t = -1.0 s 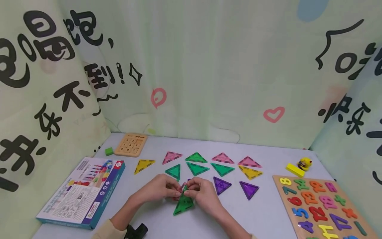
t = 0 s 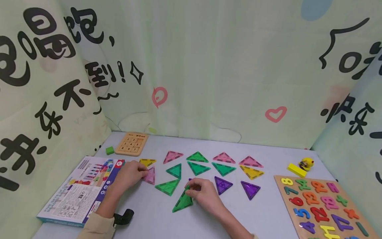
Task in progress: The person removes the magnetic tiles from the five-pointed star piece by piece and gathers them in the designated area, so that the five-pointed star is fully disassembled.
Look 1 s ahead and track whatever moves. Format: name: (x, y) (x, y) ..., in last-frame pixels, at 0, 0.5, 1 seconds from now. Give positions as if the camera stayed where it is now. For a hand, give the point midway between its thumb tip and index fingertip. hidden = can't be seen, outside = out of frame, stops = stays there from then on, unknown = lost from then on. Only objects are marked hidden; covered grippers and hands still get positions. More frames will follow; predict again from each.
green triangular magnetic tile: (183, 202) (178, 199) (162, 198)
left hand: (155, 172) (176, 184) (169, 189)

